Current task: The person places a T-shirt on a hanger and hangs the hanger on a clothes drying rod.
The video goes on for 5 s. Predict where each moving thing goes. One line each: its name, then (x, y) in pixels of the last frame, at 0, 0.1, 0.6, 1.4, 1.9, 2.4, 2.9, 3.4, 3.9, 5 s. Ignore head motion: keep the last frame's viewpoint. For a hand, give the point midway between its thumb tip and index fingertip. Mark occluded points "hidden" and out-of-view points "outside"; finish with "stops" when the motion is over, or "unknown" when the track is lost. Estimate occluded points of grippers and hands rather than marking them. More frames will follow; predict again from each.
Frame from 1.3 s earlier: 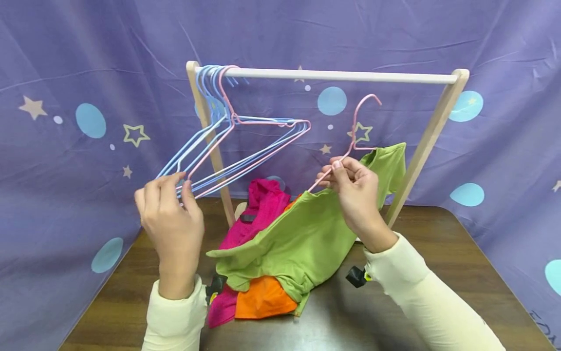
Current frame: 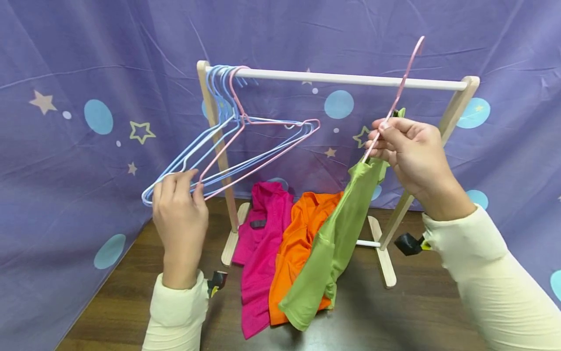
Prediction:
green T-shirt on a pink hanger: (337, 234) (341, 239) (374, 226) (402, 227) (405, 229) (406, 231) (398, 233) stops
pink wire hanger: (250, 146) (250, 146) (249, 145) (252, 144) (252, 144) (252, 144) (253, 139) (259, 140) (265, 157) (268, 188)
left hand: (190, 177) (192, 177) (199, 178) (207, 179) (207, 180) (207, 181) (208, 178) (207, 181) (210, 190) (213, 208)
right hand: (367, 126) (371, 127) (393, 133) (416, 150) (423, 155) (427, 158) (413, 141) (357, 143) (329, 152) (313, 202)

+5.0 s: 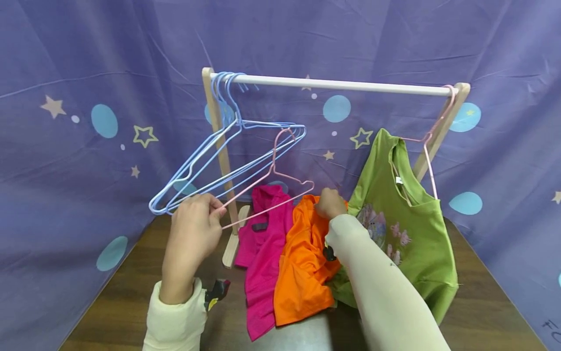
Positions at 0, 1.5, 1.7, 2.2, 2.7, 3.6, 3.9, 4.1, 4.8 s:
orange T-shirt: (305, 260) (305, 260) (305, 260) (305, 260) (300, 260) (298, 259) (299, 254) (297, 252) (295, 247)
right hand: (313, 205) (315, 204) (314, 202) (314, 205) (315, 210) (320, 198) (318, 185) (314, 182) (308, 177)

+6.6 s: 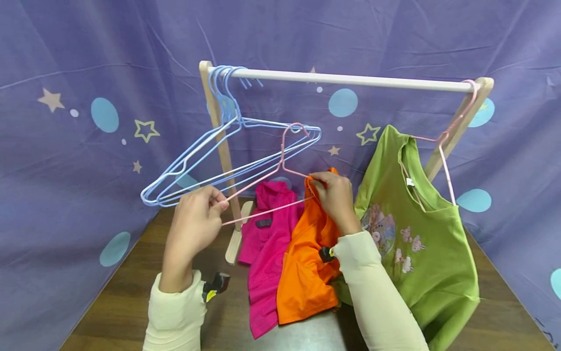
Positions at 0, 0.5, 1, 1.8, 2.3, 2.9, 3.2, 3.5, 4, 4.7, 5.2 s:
pink wire hanger: (280, 186) (287, 190) (292, 194) (294, 193) (296, 194) (300, 194) (302, 194) (303, 192) (304, 192) stops
orange T-shirt: (308, 253) (309, 254) (308, 255) (310, 254) (309, 255) (307, 254) (307, 254) (307, 254) (308, 255) (308, 271) (306, 276)
left hand: (219, 203) (224, 206) (227, 209) (227, 211) (227, 212) (229, 213) (231, 214) (235, 208) (281, 219) (311, 248) (308, 252)
right hand: (304, 177) (309, 181) (309, 186) (314, 187) (307, 186) (302, 186) (302, 185) (305, 184) (310, 183) (311, 183) (314, 183)

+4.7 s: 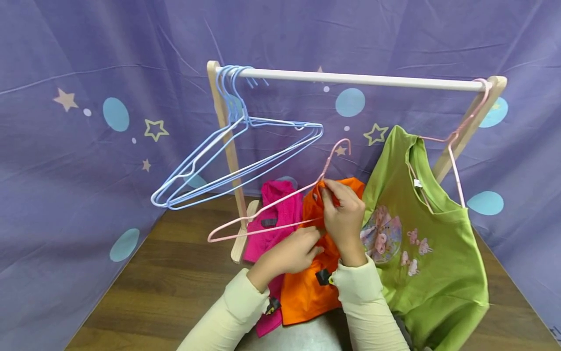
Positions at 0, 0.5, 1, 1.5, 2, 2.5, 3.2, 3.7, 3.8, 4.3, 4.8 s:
pink wire hanger: (312, 191) (314, 191) (324, 185) (333, 181) (336, 178) (339, 176) (338, 179) (337, 176) (336, 176) (332, 177) (328, 179)
orange T-shirt: (313, 271) (311, 276) (310, 272) (307, 256) (295, 250) (292, 250) (292, 257) (281, 246) (278, 246) (273, 242) (271, 239)
left hand: (316, 248) (312, 252) (305, 251) (288, 233) (272, 225) (262, 223) (279, 228) (257, 213) (251, 210) (245, 198) (238, 193)
right hand: (316, 183) (320, 182) (332, 179) (338, 178) (341, 180) (342, 180) (340, 180) (340, 181) (340, 181) (335, 183) (331, 185)

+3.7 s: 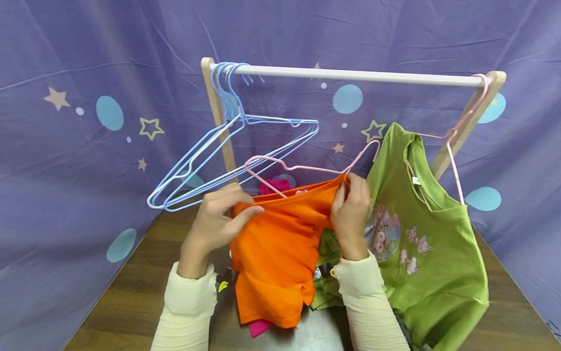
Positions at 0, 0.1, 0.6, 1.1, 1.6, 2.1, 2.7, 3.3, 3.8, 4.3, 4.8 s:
pink wire hanger: (335, 175) (334, 174) (330, 176) (326, 178) (325, 176) (325, 178) (326, 178) (325, 180) (311, 183) (310, 183) (320, 180)
orange T-shirt: (279, 246) (276, 245) (271, 241) (269, 238) (268, 233) (269, 235) (270, 235) (270, 247) (274, 250) (273, 248) (276, 242)
left hand: (254, 212) (249, 209) (242, 198) (235, 192) (226, 182) (232, 187) (226, 194) (228, 211) (242, 217) (245, 211) (244, 196)
right hand: (338, 179) (338, 179) (333, 181) (329, 183) (328, 182) (328, 182) (328, 180) (328, 180) (316, 184) (313, 183) (321, 181)

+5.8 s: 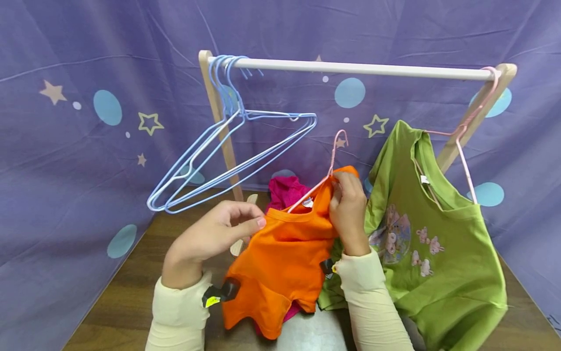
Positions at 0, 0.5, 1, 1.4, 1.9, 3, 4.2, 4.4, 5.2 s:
pink wire hanger: (327, 177) (322, 177) (323, 177) (316, 177) (305, 180) (311, 178) (272, 159) (268, 156) (260, 152)
orange T-shirt: (285, 255) (279, 236) (282, 231) (282, 230) (280, 231) (279, 231) (268, 222) stops
left hand: (257, 228) (225, 192) (243, 182) (254, 185) (269, 190) (256, 187) (221, 174) (218, 174) (211, 175)
right hand: (328, 179) (323, 178) (323, 181) (316, 182) (306, 185) (311, 182) (337, 178) (339, 179) (339, 174)

